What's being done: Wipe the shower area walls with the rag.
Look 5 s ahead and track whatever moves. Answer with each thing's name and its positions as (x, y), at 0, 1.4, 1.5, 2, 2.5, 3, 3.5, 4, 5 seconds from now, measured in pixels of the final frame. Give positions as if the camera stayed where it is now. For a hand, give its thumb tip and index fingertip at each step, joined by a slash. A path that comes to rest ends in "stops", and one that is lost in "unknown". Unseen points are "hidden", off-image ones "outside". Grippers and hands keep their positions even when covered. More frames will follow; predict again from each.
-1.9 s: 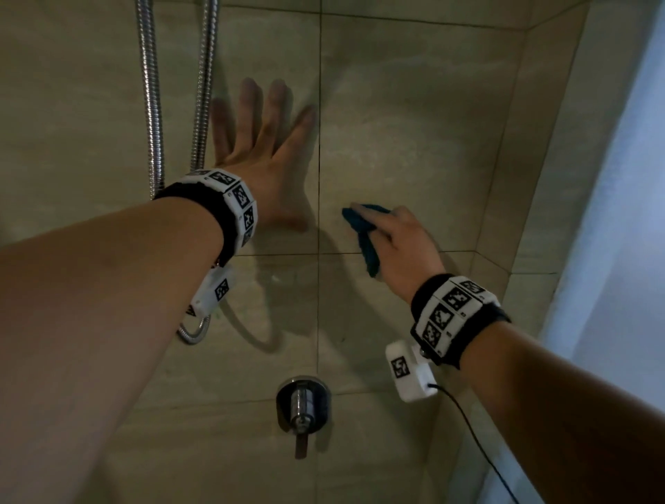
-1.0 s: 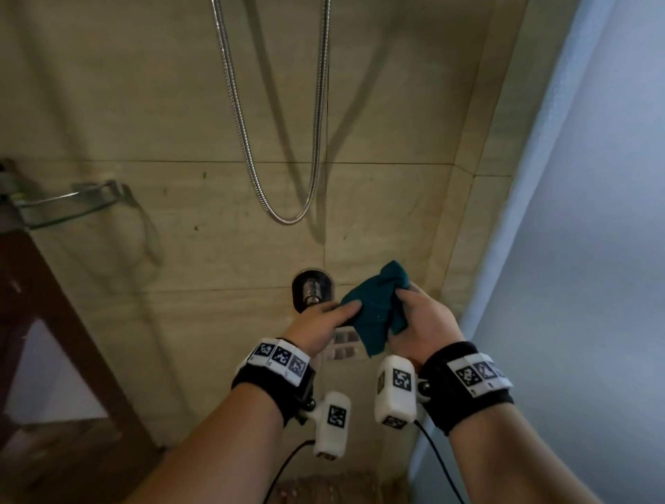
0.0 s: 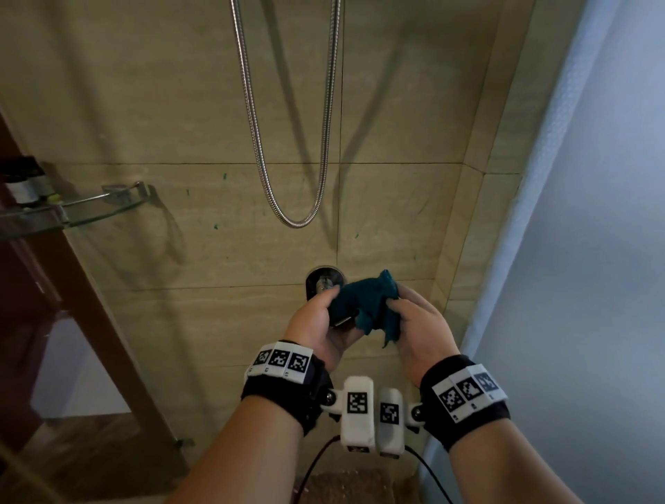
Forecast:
teal cleaning rag: (368, 302) (436, 224) (436, 220) (441, 194) (441, 207) (435, 228) (446, 183) (430, 249) (426, 254)
left hand: (342, 286)/(356, 293) (392, 215)/(362, 164) (387, 215)/(353, 161) (387, 220)/(345, 168) (380, 231)/(335, 187) (377, 237)/(331, 190) (378, 240)/(331, 191) (378, 241)/(330, 192) (380, 235)/(331, 193)
right hand: (390, 304)/(379, 284) (439, 221)/(446, 205) (440, 217)/(448, 202) (432, 212)/(442, 187) (422, 230)/(437, 199) (415, 262)/(428, 227) (421, 213)/(443, 177) (405, 276)/(427, 242) (403, 283)/(420, 247)

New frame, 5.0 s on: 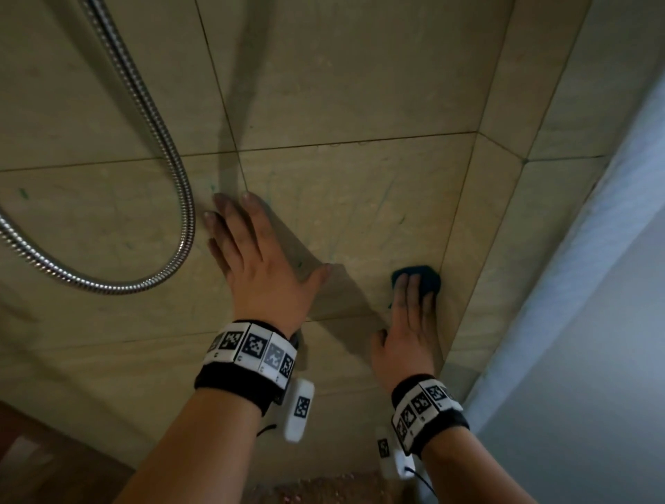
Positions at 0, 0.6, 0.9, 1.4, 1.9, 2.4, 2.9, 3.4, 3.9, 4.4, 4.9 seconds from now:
teal cleaning rag: (416, 283) (421, 270) (383, 289) (376, 283) (418, 280) (432, 238) (439, 167) (420, 238) (409, 229) (436, 174) (390, 296)
left hand: (336, 264)/(241, 202) (327, 276)/(240, 205) (326, 275)/(241, 206) (320, 279)/(242, 203) (319, 278)/(243, 205) (325, 273)/(243, 204) (323, 263)/(244, 204) (329, 252)/(245, 207) (326, 250)/(245, 206) (332, 268)/(245, 205) (326, 272)/(244, 208)
right hand: (380, 326)/(405, 273) (374, 316)/(412, 263) (361, 341)/(378, 286) (354, 335)/(376, 279) (378, 324)/(409, 269) (371, 278)/(424, 224) (394, 240)/(424, 168) (379, 287)/(407, 226) (375, 292)/(393, 230) (385, 238)/(422, 163) (362, 339)/(383, 292)

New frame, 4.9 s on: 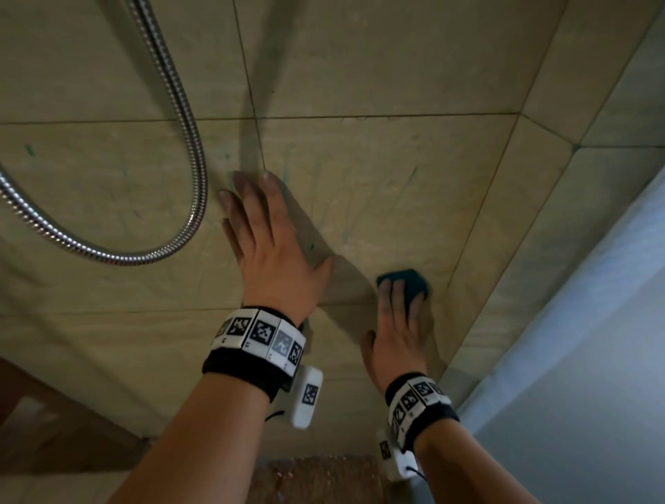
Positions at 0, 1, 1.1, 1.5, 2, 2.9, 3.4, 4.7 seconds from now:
teal cleaning rag: (402, 287) (416, 248) (407, 272) (460, 135) (401, 273) (412, 233) (450, 147) (384, 264)
left hand: (338, 257)/(258, 182) (336, 257)/(258, 184) (336, 258)/(259, 184) (336, 257)/(261, 184) (334, 257)/(260, 185) (333, 259)/(261, 187) (335, 258)/(262, 186) (298, 301)/(227, 254)
right hand: (369, 328)/(396, 282) (377, 298)/(399, 246) (374, 314)/(395, 268) (405, 199)/(438, 126) (366, 313)/(390, 268) (366, 277)/(397, 232) (390, 194)/(425, 138) (351, 305)/(366, 259)

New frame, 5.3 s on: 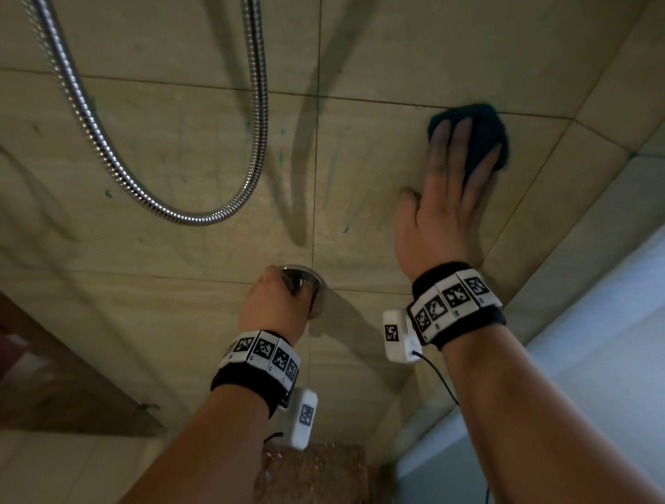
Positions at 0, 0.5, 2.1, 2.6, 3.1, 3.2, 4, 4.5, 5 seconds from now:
teal cleaning rag: (469, 137) (414, 242) (467, 159) (390, 289) (390, 266) (382, 284) (430, 166) (404, 214) (409, 182)
left hand: (305, 280)/(287, 286) (314, 295)/(277, 305) (312, 304)/(294, 314) (329, 306)/(274, 255) (329, 304)/(289, 246) (328, 303)/(288, 247) (332, 308)/(291, 247) stops
right hand: (409, 193)/(443, 132) (375, 283)/(400, 236) (408, 207)/(444, 158) (359, 324)/(374, 284) (356, 307)/(368, 265) (354, 323)/(364, 281) (375, 214)/(410, 162) (352, 246)/(382, 201) (356, 220)/(390, 172)

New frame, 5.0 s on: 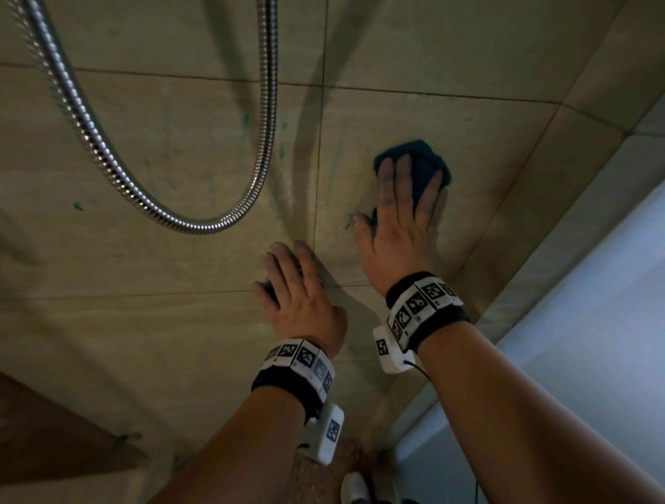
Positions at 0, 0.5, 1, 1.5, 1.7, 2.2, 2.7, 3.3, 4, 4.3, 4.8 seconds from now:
teal cleaning rag: (412, 173) (433, 142) (397, 214) (429, 116) (445, 121) (458, 129) (483, 117) (512, 113) (407, 104) (367, 223) (396, 120)
left hand: (337, 310)/(290, 248) (332, 258)/(282, 186) (333, 195)/(272, 147) (329, 192)/(271, 147) (327, 192)/(270, 147) (326, 192)/(271, 147) (328, 193)/(271, 147) (326, 192)/(270, 148) (309, 223)/(274, 151) (307, 239)/(272, 154) (270, 236)/(264, 157)
right hand: (358, 215)/(392, 163) (379, 180)/(414, 126) (356, 258)/(377, 210) (383, 166)/(403, 108) (408, 165)/(429, 111) (403, 166)/(436, 114) (430, 148)/(468, 98) (463, 147)/(504, 95) (364, 162)/(380, 98) (336, 275)/(347, 223) (352, 164)/(370, 102)

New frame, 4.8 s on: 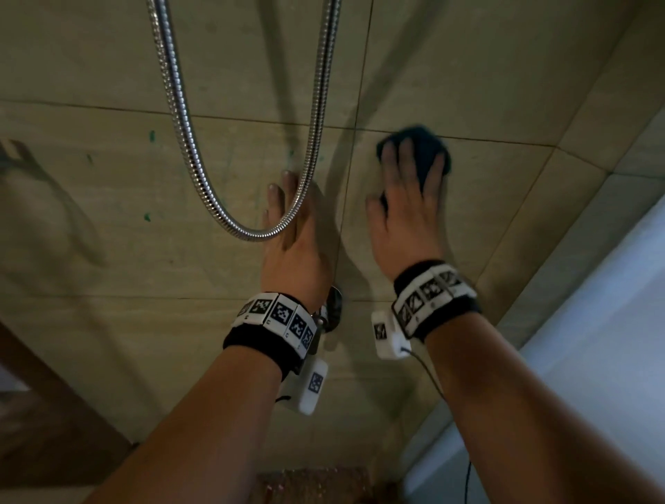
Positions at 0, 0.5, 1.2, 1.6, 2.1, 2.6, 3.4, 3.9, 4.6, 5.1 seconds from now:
teal cleaning rag: (414, 157) (367, 238) (377, 211) (381, 190) (362, 265) (453, 285) (457, 151) (420, 151) (368, 228) (329, 336)
left hand: (301, 249)/(302, 183) (309, 244)/(304, 184) (315, 246)/(299, 184) (309, 249)/(305, 183) (307, 254)/(301, 187) (339, 270)/(325, 209) (374, 216)/(348, 146) (383, 221)/(382, 152) (354, 242)/(354, 199) (273, 301)/(280, 296)
right hand: (375, 191)/(392, 142) (348, 282)/(345, 236) (354, 264)/(352, 214) (361, 230)/(359, 182) (342, 307)/(340, 266) (415, 292)/(452, 275) (409, 188)/(426, 144) (432, 166)/(439, 121) (383, 229)/(391, 189) (355, 316)/(344, 296)

